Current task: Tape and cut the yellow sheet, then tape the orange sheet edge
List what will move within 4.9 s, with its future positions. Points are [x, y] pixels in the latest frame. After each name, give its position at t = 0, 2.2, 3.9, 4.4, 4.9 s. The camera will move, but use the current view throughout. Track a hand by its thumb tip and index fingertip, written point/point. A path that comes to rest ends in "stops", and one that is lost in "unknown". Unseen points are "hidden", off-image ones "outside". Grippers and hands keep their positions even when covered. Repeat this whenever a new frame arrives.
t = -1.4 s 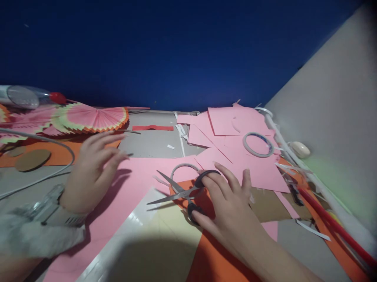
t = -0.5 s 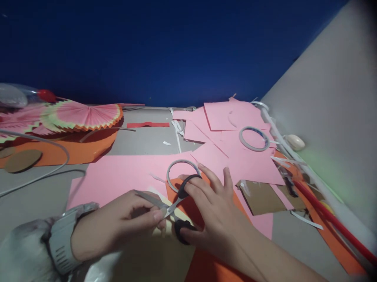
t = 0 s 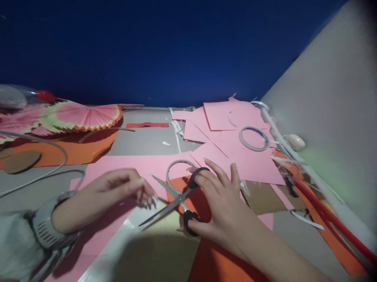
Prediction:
black-handled scissors: [180, 199] [235, 160] stops
thin white tape roll: [181, 177] [181, 177] [181, 177] [177, 156] [167, 169]
pale yellow paper sheet: [152, 247] [152, 247] [148, 234] [160, 203] [156, 233]
left hand: [141, 179]/[141, 192] [138, 271]/[150, 224] unknown
right hand: [190, 211]/[189, 182] [229, 164]/[228, 157] [136, 259]/[123, 218] [165, 192]/[156, 170] [148, 239]/[136, 204]

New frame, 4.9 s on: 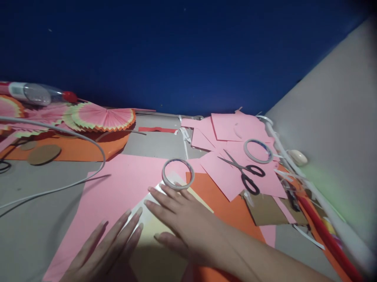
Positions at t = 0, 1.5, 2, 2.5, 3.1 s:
thin white tape roll: [178, 174] [185, 158] [186, 159] [199, 154] [169, 229]
pale yellow paper sheet: [167, 233] [156, 239] [160, 241] stops
right hand: [158, 239]/[147, 204] [169, 203]/[162, 180] [182, 182]/[181, 167] [200, 173]/[202, 179] [200, 234]/[192, 237]

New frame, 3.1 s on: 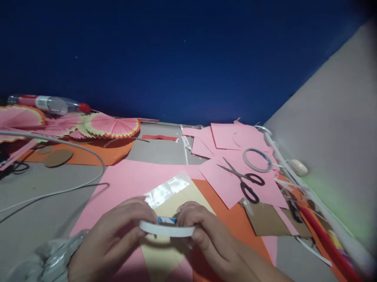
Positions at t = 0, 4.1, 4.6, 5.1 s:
thin white tape roll: [167, 228] [187, 228] [195, 192] [182, 187]
right hand: [196, 233]/[188, 238] [193, 211]/[181, 208] [208, 195]/[199, 189] [181, 210]/[164, 196]

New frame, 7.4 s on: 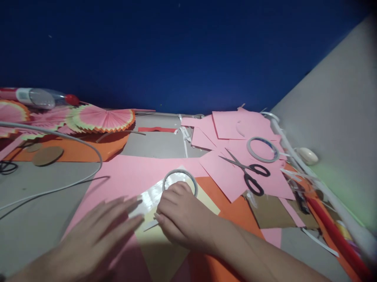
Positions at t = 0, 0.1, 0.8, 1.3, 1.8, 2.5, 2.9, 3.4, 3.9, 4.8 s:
thin white tape roll: [180, 186] [181, 187] [187, 181] stops
pale yellow paper sheet: [173, 230] [173, 230] [186, 222] stops
left hand: [116, 240]/[144, 229] [115, 241]/[144, 230] [152, 253]/[165, 224] [144, 247]/[160, 224] [145, 250]/[159, 228] [146, 246]/[160, 221] [142, 246]/[154, 218] [142, 256]/[155, 221] [146, 258]/[156, 224] [145, 249]/[159, 225]
right hand: [157, 216]/[162, 216] [158, 215]/[164, 214] [160, 213]/[171, 215] [161, 208]/[172, 212] [162, 208]/[174, 211] [163, 209]/[175, 211] [162, 207]/[171, 212] [163, 207]/[171, 211] [164, 205]/[169, 212] [165, 203]/[170, 210]

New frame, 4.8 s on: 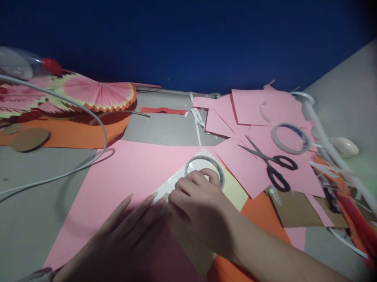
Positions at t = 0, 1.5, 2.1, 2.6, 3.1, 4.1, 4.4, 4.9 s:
left hand: [154, 247]/[169, 221] [163, 266]/[167, 218] [160, 237]/[182, 220] [161, 240]/[183, 222] [152, 239]/[175, 219] [151, 246]/[169, 220] [153, 243]/[168, 216] [152, 242]/[165, 216]
right hand: [177, 199]/[183, 207] [177, 205]/[185, 203] [181, 206]/[183, 212] [177, 208]/[182, 215] [177, 208]/[183, 210] [178, 203]/[183, 211] [175, 204]/[183, 202] [176, 197]/[188, 196]

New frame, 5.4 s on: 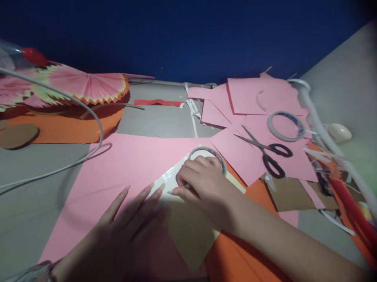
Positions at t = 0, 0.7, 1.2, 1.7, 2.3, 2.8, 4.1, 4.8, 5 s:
thin white tape roll: [207, 164] [212, 166] [210, 169] [211, 169] [217, 170] [222, 172] [207, 165] [215, 169] [211, 165]
pale yellow paper sheet: [195, 208] [190, 211] [188, 215] [188, 216] [188, 216] [188, 216] [174, 218] [177, 217] [176, 215]
left hand: [152, 242]/[163, 214] [156, 232]/[170, 207] [153, 236]/[166, 211] [150, 239]/[166, 213] [152, 240]/[167, 209] [162, 229]/[181, 199] [147, 226]/[165, 200] [168, 233]/[173, 196] [159, 225]/[171, 197]
right hand: [172, 187]/[184, 186] [182, 187]/[193, 188] [180, 187]/[188, 190] [180, 188]/[189, 187] [188, 184]/[193, 182] [191, 181]/[196, 184] [187, 187]/[188, 184] [188, 183]/[191, 190] [183, 182]/[192, 187]

